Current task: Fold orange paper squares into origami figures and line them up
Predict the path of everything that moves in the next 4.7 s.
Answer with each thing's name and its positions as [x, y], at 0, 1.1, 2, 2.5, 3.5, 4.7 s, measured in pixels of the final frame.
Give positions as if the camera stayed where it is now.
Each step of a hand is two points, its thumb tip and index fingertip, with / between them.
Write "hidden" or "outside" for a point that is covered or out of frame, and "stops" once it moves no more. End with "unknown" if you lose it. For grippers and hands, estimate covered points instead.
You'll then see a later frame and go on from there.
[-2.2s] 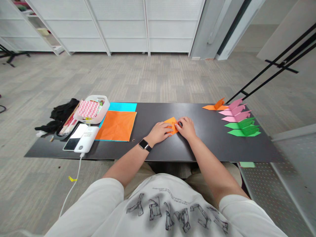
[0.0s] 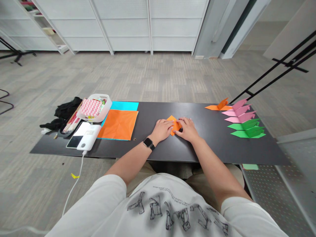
left hand: [172, 127]/[175, 125] [172, 128]/[175, 124] [171, 128]/[174, 122] [164, 125]/[168, 121] [166, 127]/[167, 126] [165, 125]/[164, 124]
right hand: [174, 131]/[176, 122] [175, 128]/[177, 122] [176, 127]/[173, 124] [180, 125]/[178, 122] [174, 131]/[172, 127] [172, 130]/[169, 126]

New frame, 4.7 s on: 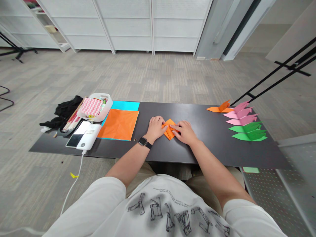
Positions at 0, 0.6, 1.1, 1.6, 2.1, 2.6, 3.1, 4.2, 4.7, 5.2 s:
left hand: [166, 126]/[165, 125] [167, 126]/[167, 125] [170, 129]/[171, 126] [169, 129]/[172, 128] [168, 137]/[172, 136] [168, 139]/[172, 139] [167, 138]/[172, 137] [171, 131]/[171, 126] [172, 130]/[170, 126] [170, 124]/[170, 121]
right hand: [173, 131]/[170, 127] [172, 131]/[168, 126] [174, 130]/[171, 125] [175, 129]/[173, 124] [175, 129]/[173, 123] [175, 128]/[173, 123] [174, 129]/[173, 123] [174, 129]/[173, 123] [174, 129]/[172, 124] [177, 125]/[177, 120]

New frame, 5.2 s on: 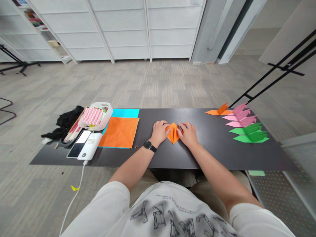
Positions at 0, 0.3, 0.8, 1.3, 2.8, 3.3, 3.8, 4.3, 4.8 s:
folded orange origami paper: [173, 133] [173, 135] [174, 138] [174, 138] [174, 140] [174, 140] [174, 139] [174, 137] [174, 137]
left hand: [170, 129]/[170, 127] [170, 130]/[171, 129] [171, 131]/[172, 131] [170, 131]/[171, 132] [168, 142]/[174, 140] [168, 141]/[172, 135] [171, 143]/[172, 142] [172, 144]/[172, 141] [172, 144]/[172, 139]
right hand: [178, 130]/[177, 124] [178, 130]/[177, 128] [178, 131]/[176, 130] [179, 132]/[176, 132] [182, 141]/[174, 135] [182, 141]/[175, 135] [183, 140]/[176, 134] [178, 142]/[174, 137] [177, 142]/[175, 133]

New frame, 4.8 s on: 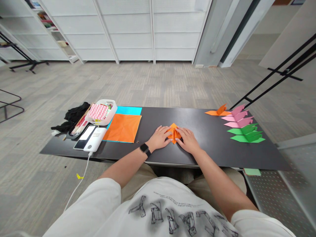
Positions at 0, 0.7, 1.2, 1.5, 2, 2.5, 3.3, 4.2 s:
left hand: [172, 140]/[172, 136] [173, 139]/[175, 130] [168, 134]/[169, 131] [168, 136]/[173, 135] [173, 143]/[173, 134] [169, 138]/[170, 132] [169, 136]/[170, 136] [168, 139]/[171, 133]

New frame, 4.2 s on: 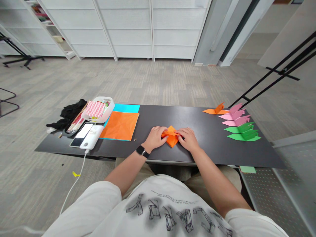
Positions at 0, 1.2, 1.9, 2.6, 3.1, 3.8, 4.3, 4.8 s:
folded orange origami paper: [171, 136] [171, 138] [170, 134] [165, 127] stops
left hand: [166, 137]/[168, 131] [163, 133]/[164, 131] [165, 128]/[165, 122] [156, 126]/[160, 121] [164, 133]/[161, 131] [161, 130]/[159, 131] [165, 132]/[159, 128] [165, 132]/[160, 127]
right hand: [178, 135]/[174, 134] [179, 132]/[175, 133] [174, 128]/[171, 126] [174, 130]/[172, 130] [177, 128]/[175, 128] [176, 128]/[176, 129] [175, 129]/[176, 130] [174, 130]/[175, 126]

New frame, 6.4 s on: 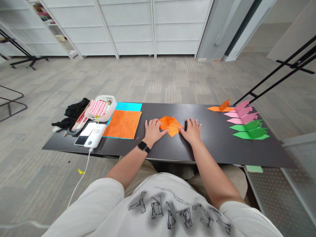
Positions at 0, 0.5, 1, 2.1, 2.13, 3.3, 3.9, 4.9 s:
left hand: [167, 130]/[162, 126] [167, 131]/[162, 126] [165, 129]/[162, 126] [162, 128]/[161, 128] [162, 128]/[161, 128] [165, 127]/[158, 114] [157, 123]/[152, 114] [170, 135]/[173, 132]
right hand: [180, 128]/[187, 120] [185, 125]/[188, 119] [181, 127]/[184, 121] [174, 129]/[181, 119] [175, 129]/[181, 119] [173, 129]/[180, 120] [173, 129]/[180, 120] [178, 128]/[184, 120]

